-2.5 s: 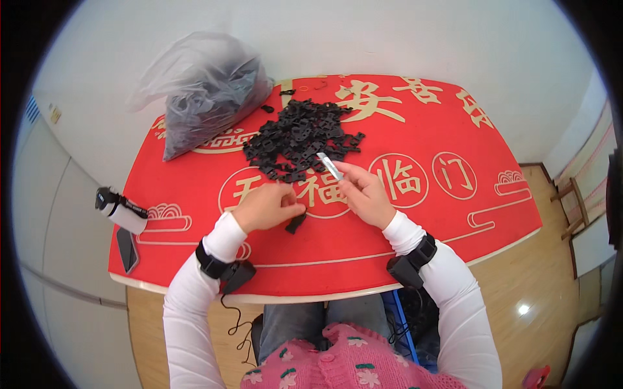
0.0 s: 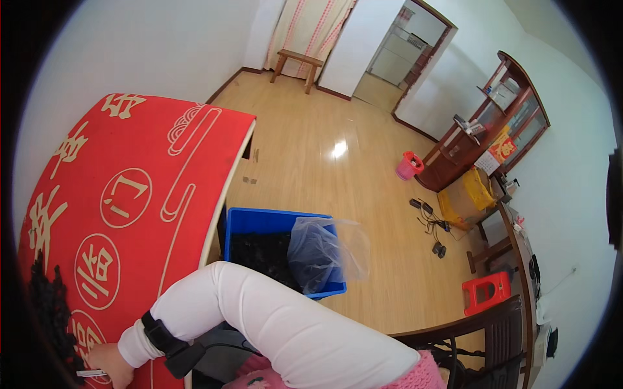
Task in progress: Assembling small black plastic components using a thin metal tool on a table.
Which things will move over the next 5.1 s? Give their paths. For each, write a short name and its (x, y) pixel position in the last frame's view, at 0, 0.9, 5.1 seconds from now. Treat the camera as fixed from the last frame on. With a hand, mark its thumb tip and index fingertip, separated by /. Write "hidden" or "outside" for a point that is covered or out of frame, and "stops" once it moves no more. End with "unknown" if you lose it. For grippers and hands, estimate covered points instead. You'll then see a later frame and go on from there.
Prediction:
silver utility knife: (92, 372) (120, 383) (123, 384)
right hand: (116, 383)/(111, 374) (132, 376)/(113, 378) (137, 380)/(118, 379)

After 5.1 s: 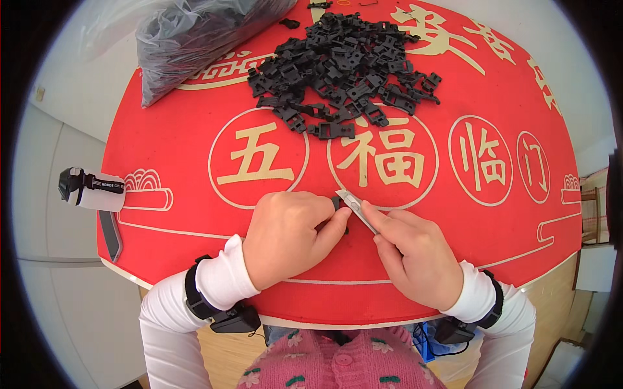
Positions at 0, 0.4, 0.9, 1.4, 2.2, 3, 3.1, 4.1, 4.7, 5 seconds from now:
silver utility knife: (360, 212) (359, 214) (376, 202) (397, 171) (385, 197) (356, 197) stops
black plastic buckle piece: hidden hidden (333, 210) (335, 214) (335, 195) (332, 197) stops
right hand: (384, 240)/(367, 205) (383, 242)/(366, 206) (395, 218)/(369, 194) (408, 196)/(389, 159) (396, 220)/(379, 184) (401, 225)/(372, 198) (400, 226)/(371, 199) stops

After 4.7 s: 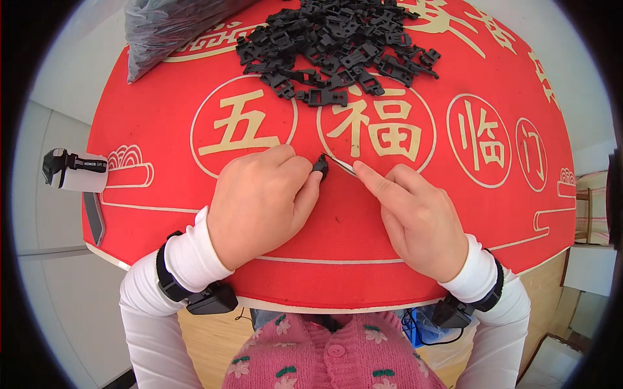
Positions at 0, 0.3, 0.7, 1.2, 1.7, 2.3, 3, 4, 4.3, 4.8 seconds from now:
silver utility knife: (346, 167) (347, 167) (345, 168) (324, 157) (373, 148) (318, 154) (349, 155) (355, 155) (353, 155) (363, 160)
black plastic buckle piece: (319, 168) (318, 169) (317, 170) (294, 165) (302, 172) stops
right hand: (394, 205)/(362, 166) (392, 206)/(363, 167) (390, 205)/(363, 165) (357, 189)/(339, 162) (372, 166)/(357, 124) (358, 170)/(344, 151) (377, 168)/(368, 152) (375, 171)/(368, 157) (374, 169)/(367, 155) (386, 172)/(376, 152)

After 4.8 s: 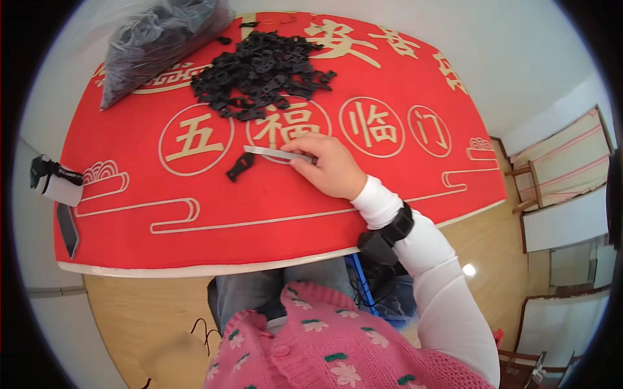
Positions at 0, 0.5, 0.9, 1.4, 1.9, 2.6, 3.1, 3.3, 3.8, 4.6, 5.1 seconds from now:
silver utility knife: (279, 154) (274, 154) (279, 158) (280, 133) (287, 143) (282, 160) stops
black plastic buckle piece: (240, 166) (240, 166) (240, 166) (240, 166) (240, 169) (250, 167) (250, 166) (249, 167) hidden hidden (221, 115)
left hand: (134, 246)/(105, 179) (158, 221)/(133, 149) (127, 211)/(91, 114) (198, 183)/(196, 137) (238, 184)/(236, 168) stops
right hand: (297, 160)/(288, 147) (292, 161)/(283, 150) (297, 165)/(287, 153) (302, 141)/(291, 132) (305, 148)/(291, 135) (301, 168)/(285, 149) (303, 172)/(285, 151) (302, 172)/(284, 151) (305, 175)/(285, 155) (305, 172)/(287, 154) (302, 170)/(284, 152)

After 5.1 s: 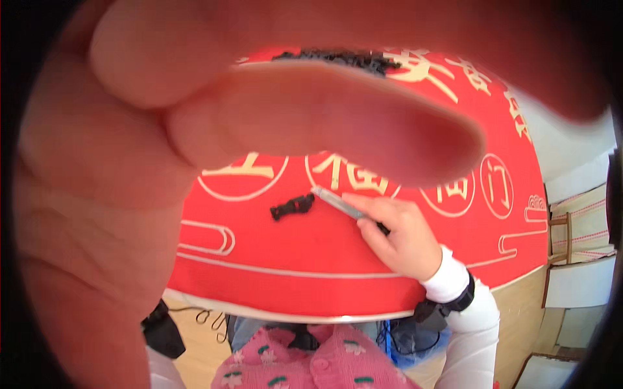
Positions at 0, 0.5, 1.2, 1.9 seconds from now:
black plastic buckle piece: (293, 206) (292, 209) (304, 214) (304, 211)
left hand: (367, 276)/(251, 14) (289, 218)/(290, 201) (291, 225)/(293, 213) (292, 224)/(286, 218)

